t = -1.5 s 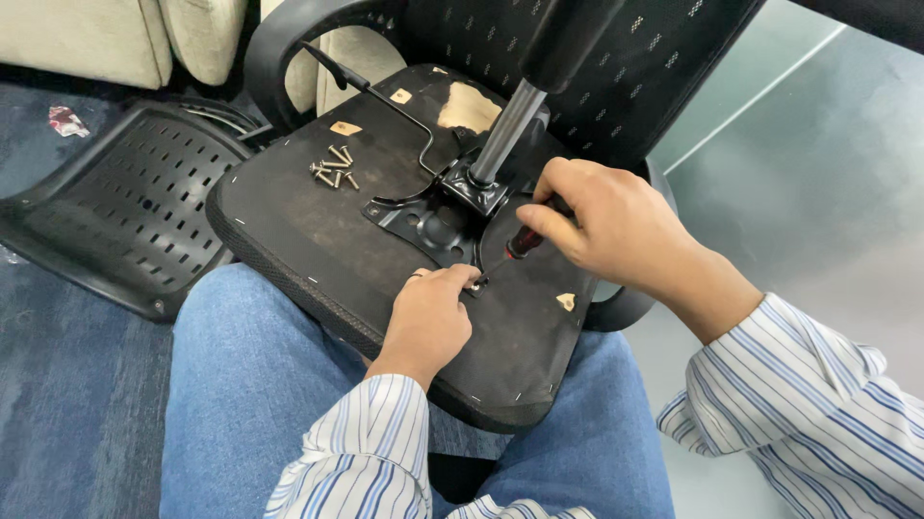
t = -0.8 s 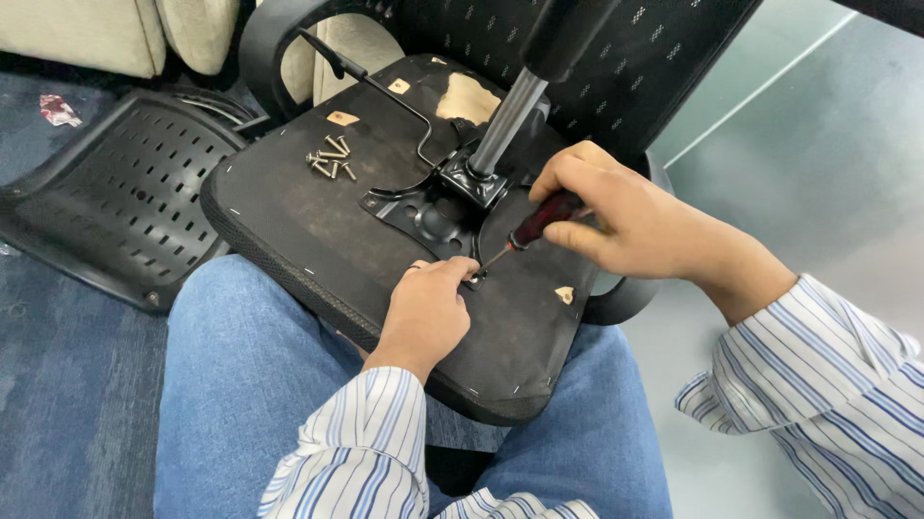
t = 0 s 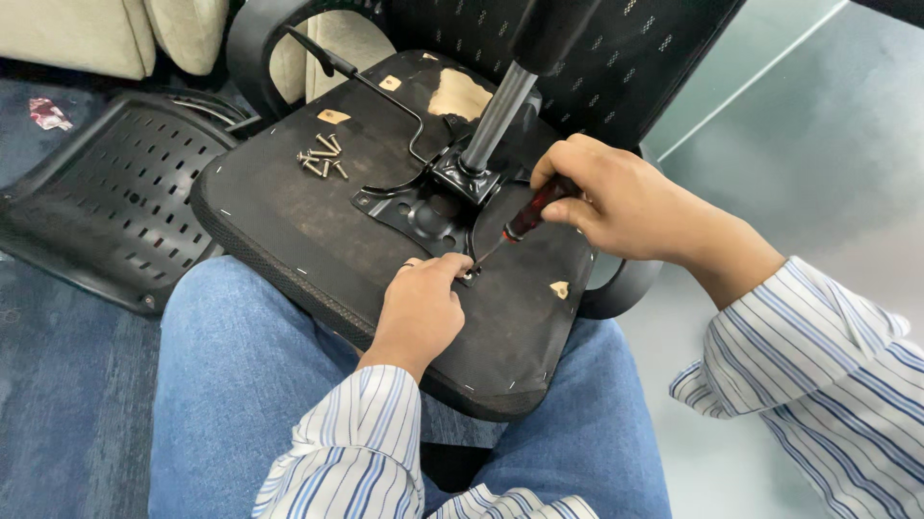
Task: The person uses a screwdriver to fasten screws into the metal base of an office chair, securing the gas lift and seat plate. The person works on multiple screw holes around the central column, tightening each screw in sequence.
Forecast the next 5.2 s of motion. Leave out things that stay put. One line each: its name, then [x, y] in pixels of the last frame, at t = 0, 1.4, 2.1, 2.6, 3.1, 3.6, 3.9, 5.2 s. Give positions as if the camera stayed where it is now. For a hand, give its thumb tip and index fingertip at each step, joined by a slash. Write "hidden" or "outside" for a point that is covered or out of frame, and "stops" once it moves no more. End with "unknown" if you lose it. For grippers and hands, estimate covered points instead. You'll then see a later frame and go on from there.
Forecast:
right hand: [547, 217]/[543, 186] [544, 220]/[549, 186] [524, 226]/[556, 191] [515, 203]/[542, 187] [530, 199]/[550, 183] [528, 209]/[543, 193] [532, 224]/[519, 191] [536, 223]/[534, 190]

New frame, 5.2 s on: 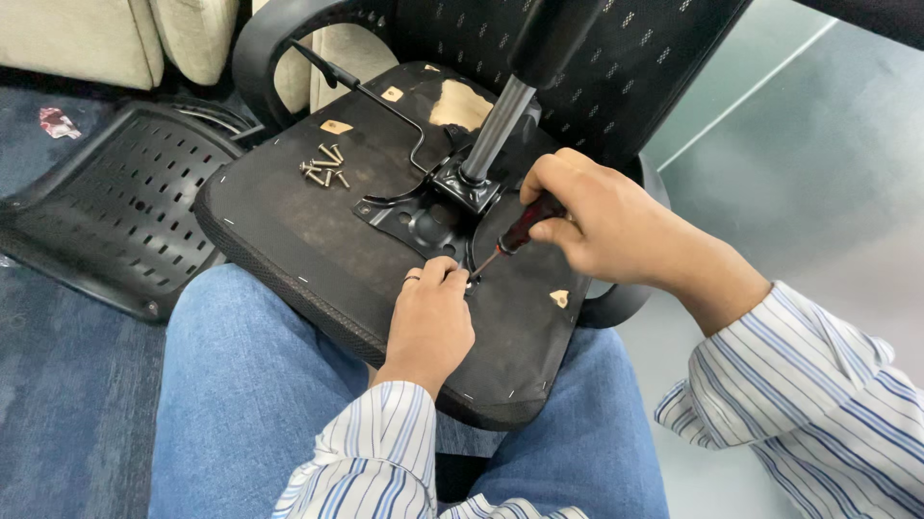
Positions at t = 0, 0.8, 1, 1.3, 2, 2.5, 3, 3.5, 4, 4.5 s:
right hand: [538, 236]/[537, 204] [530, 212]/[555, 196] [542, 226]/[543, 192] [541, 224]/[554, 186] [531, 232]/[531, 205] [521, 218]/[541, 195] [516, 224]/[531, 193] [541, 229]/[544, 197] [559, 240]/[555, 200] [530, 229]/[554, 208]

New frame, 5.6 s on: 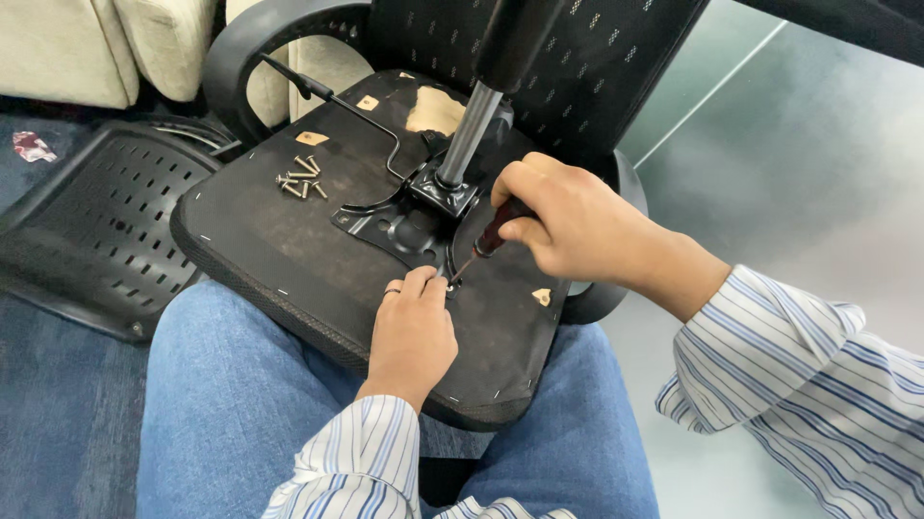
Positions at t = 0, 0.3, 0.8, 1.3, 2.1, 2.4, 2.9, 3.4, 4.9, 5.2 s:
right hand: [509, 236]/[507, 204] [505, 226]/[529, 204] [503, 227]/[509, 204] [499, 237]/[494, 208] [500, 216]/[503, 189] [517, 235]/[518, 202] [515, 231]/[518, 192] [515, 234]/[509, 197] [487, 210]/[507, 218] [491, 221]/[515, 223]

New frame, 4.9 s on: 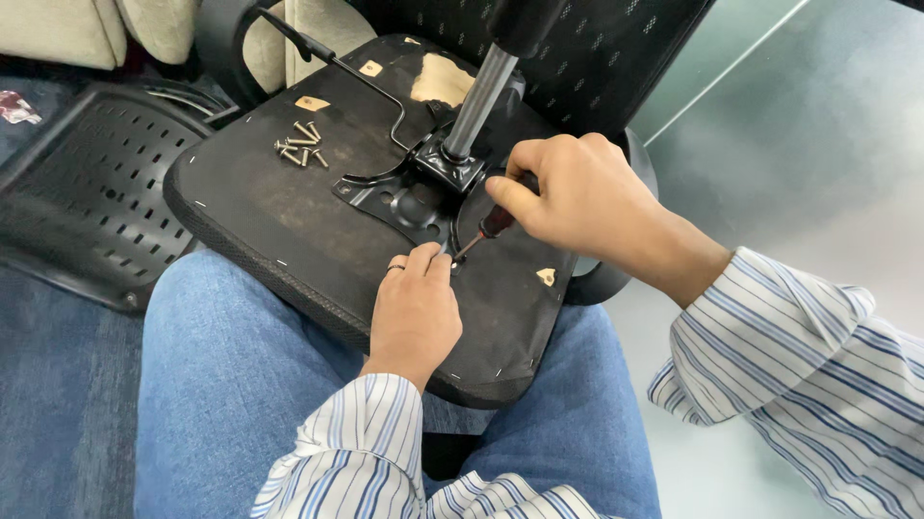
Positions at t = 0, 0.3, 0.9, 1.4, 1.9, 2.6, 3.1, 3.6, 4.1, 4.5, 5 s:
red and black screwdriver: [497, 221] [499, 223] [503, 226] [538, 240] [520, 245] [579, 228] [604, 178] [594, 196] [595, 259] [586, 274] [565, 286]
black office chair with upturned seat and gas lift: [385, 212] [385, 212] [385, 212] [385, 212] [385, 212] [385, 212] [392, 198] [388, 206] [403, 186] [410, 185] [401, 187]
silver screw: [453, 264] [453, 264] [454, 260] [350, 194] stops
left hand: [446, 287]/[444, 259] [447, 286]/[446, 258] [445, 288]/[445, 257] [405, 223]/[398, 201] [329, 151]/[325, 152] [339, 159]/[325, 146] [386, 227]/[378, 219] [349, 273]/[343, 267] [460, 257]/[452, 255] [477, 286]/[451, 284] [448, 282]/[419, 279]
right hand: [500, 186]/[520, 195] [504, 197]/[529, 201] [509, 195]/[532, 209] [589, 246]/[563, 268] [563, 248]/[546, 263] [595, 273]/[573, 249] [617, 207]/[622, 187] [602, 235]/[613, 213] [603, 296]/[610, 279] [595, 312]/[595, 312] [582, 324]/[576, 324]

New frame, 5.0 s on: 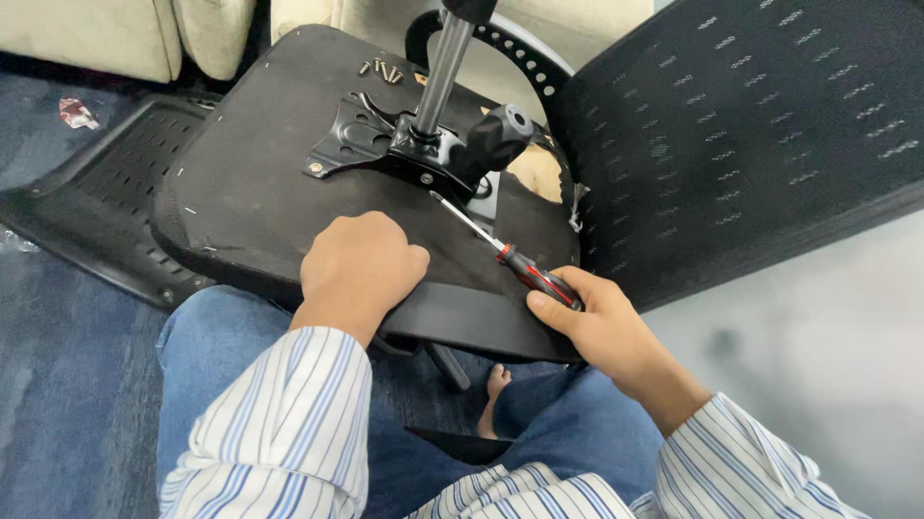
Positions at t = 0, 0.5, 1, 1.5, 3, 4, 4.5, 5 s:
red and black screwdriver: [520, 265] [522, 255] [557, 229] [563, 234] [559, 234] [561, 241] [564, 244] [567, 251]
left hand: [407, 256]/[386, 255] [420, 227]/[419, 221] [412, 214]/[409, 216] [420, 228]/[414, 228] [472, 235]/[475, 225] stops
right hand: [532, 299]/[533, 303] [540, 287]/[537, 307] [573, 260]/[559, 278] [576, 267]/[558, 277] [570, 275]/[557, 282] [572, 279]/[557, 283] [576, 281]/[561, 284] [583, 281]/[583, 266]

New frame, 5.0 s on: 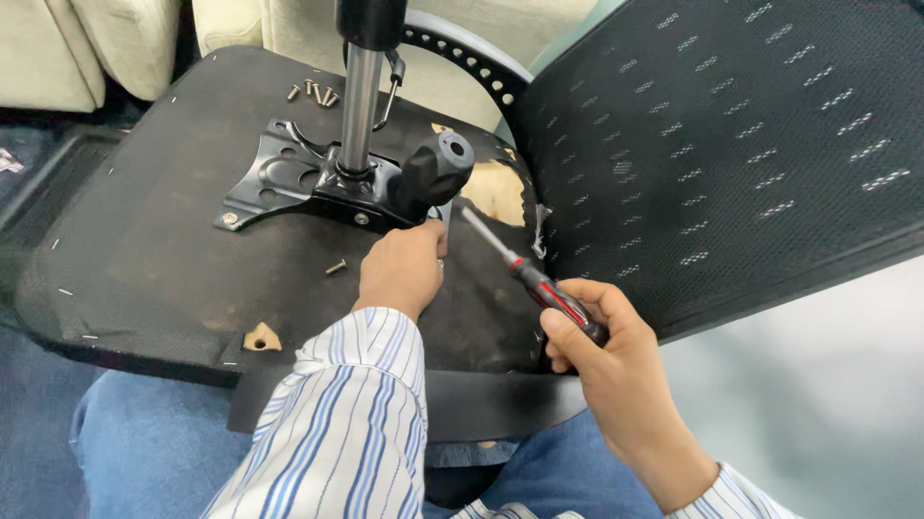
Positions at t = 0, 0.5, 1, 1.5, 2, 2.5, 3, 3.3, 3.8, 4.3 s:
red and black screwdriver: [533, 280] [521, 250] [518, 238] [513, 236] [486, 222] [467, 227] [471, 224] [469, 215] stops
right hand: [551, 315]/[552, 294] [542, 247]/[553, 220] [542, 234]/[551, 204] [536, 229]/[544, 202] [503, 216]/[500, 190] [476, 225]/[476, 200] [470, 216]/[488, 188] [475, 221]/[472, 194] [492, 218]/[482, 191] [486, 209]/[475, 184]

